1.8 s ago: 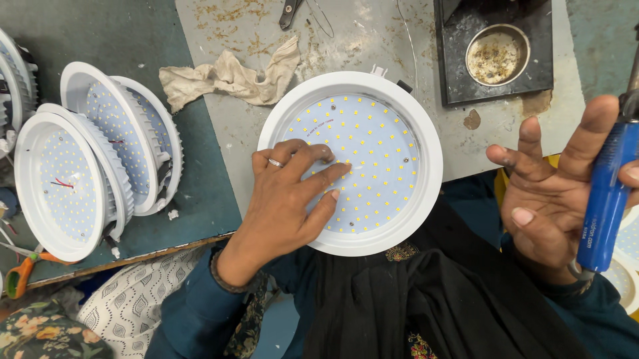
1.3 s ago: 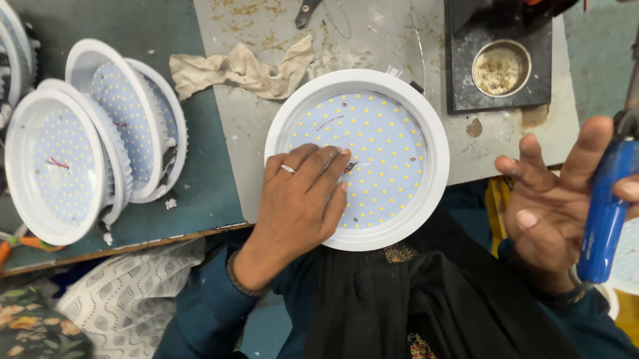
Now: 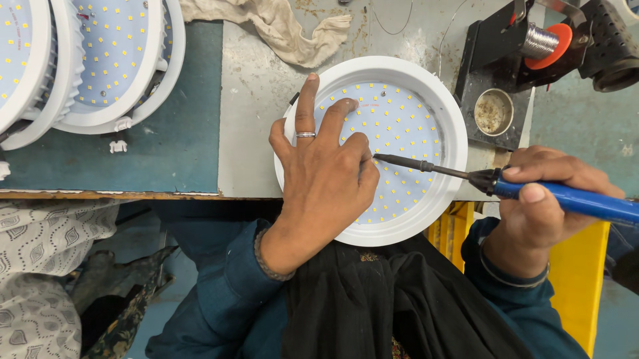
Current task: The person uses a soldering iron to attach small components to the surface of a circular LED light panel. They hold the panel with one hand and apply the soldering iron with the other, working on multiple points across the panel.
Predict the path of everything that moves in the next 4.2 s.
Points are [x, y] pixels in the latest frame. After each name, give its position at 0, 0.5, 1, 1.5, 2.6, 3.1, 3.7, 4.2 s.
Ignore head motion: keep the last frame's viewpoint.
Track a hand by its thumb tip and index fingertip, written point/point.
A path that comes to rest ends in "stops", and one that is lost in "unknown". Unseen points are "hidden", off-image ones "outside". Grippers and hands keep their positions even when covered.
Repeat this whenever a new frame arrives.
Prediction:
blue-handled soldering iron: [519, 187] [517, 199] [524, 202] [507, 202] [568, 156] [562, 96] [454, 157] [447, 126]
round white LED panel: [371, 152] [370, 153] [370, 151] [369, 152] [365, 133] outside hidden hidden
round white LED panel: hidden hidden hidden hidden [354, 233] [354, 233] [352, 150] [352, 140]
left hand: [365, 164]/[356, 163] [365, 164]/[357, 163] [365, 163]/[357, 161] [365, 165]/[357, 163] [317, 64]/[299, 37] outside [333, 127]/[339, 108] [337, 152]/[341, 147]
right hand: [530, 183]/[526, 176] [526, 198]/[534, 185] [532, 203]/[540, 192] [511, 204]/[519, 192] [597, 206]/[578, 164] [578, 205]/[534, 182] [424, 187]/[460, 160] [406, 166]/[441, 135]

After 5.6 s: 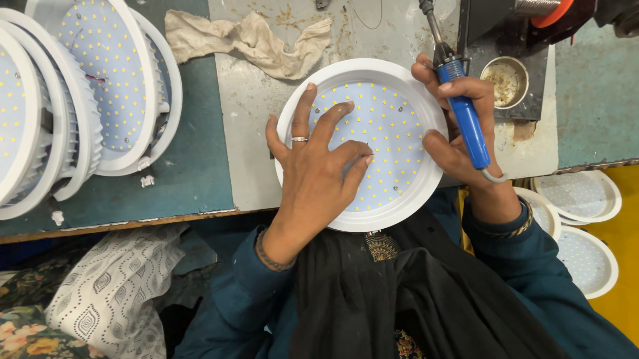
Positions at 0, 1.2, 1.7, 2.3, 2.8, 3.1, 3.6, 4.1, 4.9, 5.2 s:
blue-handled soldering iron: [454, 80] [567, 173] [599, 197] [568, 196] [570, 196] [570, 200] [566, 191] outside [609, 179] [524, 176]
round white LED panel: [362, 146] [361, 147] [351, 146] [346, 144] [347, 144] [348, 144] [349, 141] [352, 149] [368, 139] [366, 140]
left hand: [369, 164]/[364, 165] [357, 158]/[351, 161] [353, 160]/[351, 158] [355, 155]/[353, 153] [354, 155]/[352, 153] [354, 156]/[352, 154] [355, 154]/[352, 152] [358, 156]/[354, 151] [363, 154]/[358, 154] [368, 152]/[360, 152]
right hand: [429, 132]/[445, 93] [607, 185]/[600, 159] [608, 195]/[597, 188] [556, 192]/[552, 185] [560, 192]/[556, 187] [561, 197]/[554, 190] [560, 184]/[554, 179] outside outside/[624, 170] [534, 170]/[533, 165]

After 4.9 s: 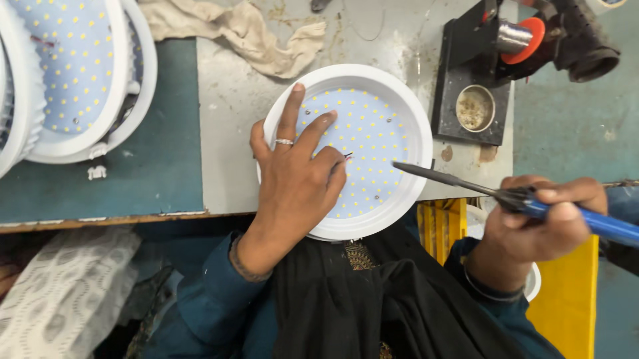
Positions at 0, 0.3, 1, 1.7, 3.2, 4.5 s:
blue-handled soldering iron: [539, 207] [482, 200] [485, 203] [478, 200] [504, 201] [427, 115]
left hand: [338, 167]/[333, 166] [344, 165]/[335, 164] [343, 164]/[336, 166] [344, 163]/[337, 165] [339, 172]/[340, 163] [300, 180]/[313, 172]
right hand: [570, 208]/[548, 201] [493, 195]/[488, 191] [492, 200]/[491, 193] [485, 198]/[484, 191] [521, 204]/[522, 193] [389, 160]/[422, 126]

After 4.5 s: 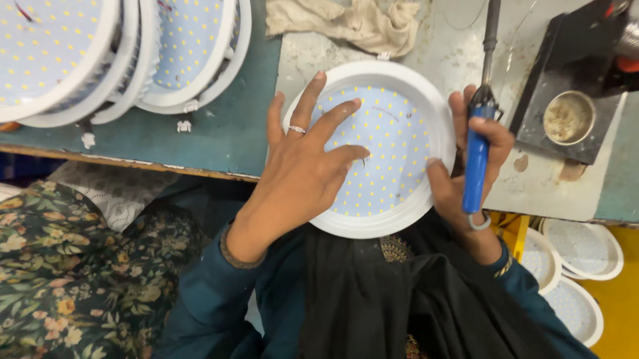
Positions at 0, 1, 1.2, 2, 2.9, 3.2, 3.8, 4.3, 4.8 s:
blue-handled soldering iron: [480, 120] [480, 114] [478, 116] [480, 118] [478, 117] [477, 119] [513, 221] [474, 220] [491, 216]
round white LED panel: [367, 150] [372, 149] [371, 148] [370, 148] [367, 147] [365, 147] [359, 149] stops
left hand: [343, 168]/[356, 162] [361, 173]/[361, 166] [361, 166]/[356, 161] [365, 164]/[357, 160] [359, 164]/[351, 163] [357, 164]/[349, 162] [353, 163]/[342, 170] [349, 164]/[342, 169] [347, 163]/[341, 169]
right hand: [434, 163]/[472, 130] [436, 157]/[470, 127] [436, 158]/[470, 125] [435, 159]/[470, 131] [434, 159]/[469, 129] [433, 159]/[467, 128] [537, 227]/[542, 204] [479, 224]/[477, 208] [501, 222]/[499, 208]

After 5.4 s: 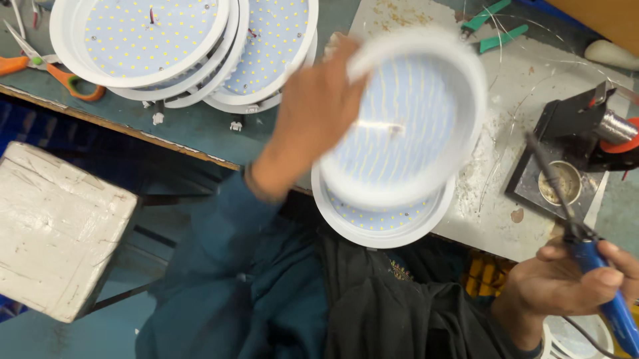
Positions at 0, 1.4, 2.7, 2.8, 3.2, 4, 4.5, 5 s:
blue-handled soldering iron: [589, 254] [460, 191] [460, 188] [460, 187] [459, 187] [462, 190] [463, 190] [561, 258]
round white LED panel: [382, 214] [394, 166] stops
left hand: [365, 75]/[356, 45] [371, 180]/[376, 175] [391, 187]/[386, 185] [390, 184]/[384, 183] [385, 184]/[383, 182] [386, 179]/[379, 177] [383, 182]/[381, 181] [376, 182]/[374, 179]
right hand: [616, 277]/[604, 246] [422, 215]/[451, 195] [427, 213]/[453, 192] [428, 213]/[453, 192] [425, 214]/[452, 193] [428, 216]/[455, 195] [428, 216]/[456, 195] [560, 288]/[580, 257]

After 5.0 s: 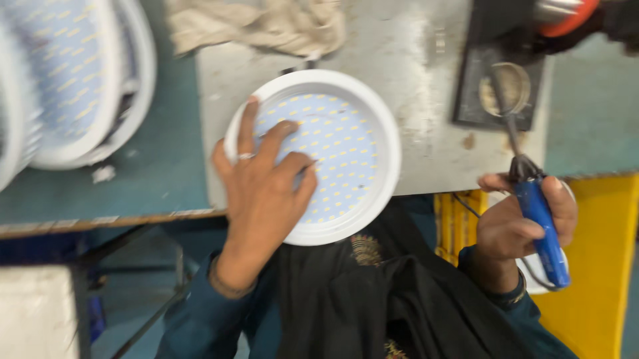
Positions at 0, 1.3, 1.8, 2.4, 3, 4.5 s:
blue-handled soldering iron: [529, 189] [548, 186] [481, 184] [457, 185] [442, 203] [456, 137]
left hand: [310, 172]/[306, 169] [312, 168]/[304, 167] [320, 163]/[312, 163] [316, 160]/[311, 161] [317, 167]/[312, 169] [352, 74]/[353, 48]
right hand: [533, 227]/[549, 181] [576, 177]/[548, 182] [508, 180]/[490, 179] [479, 182]/[464, 177] [451, 204]/[447, 191] [416, 174]/[447, 141]

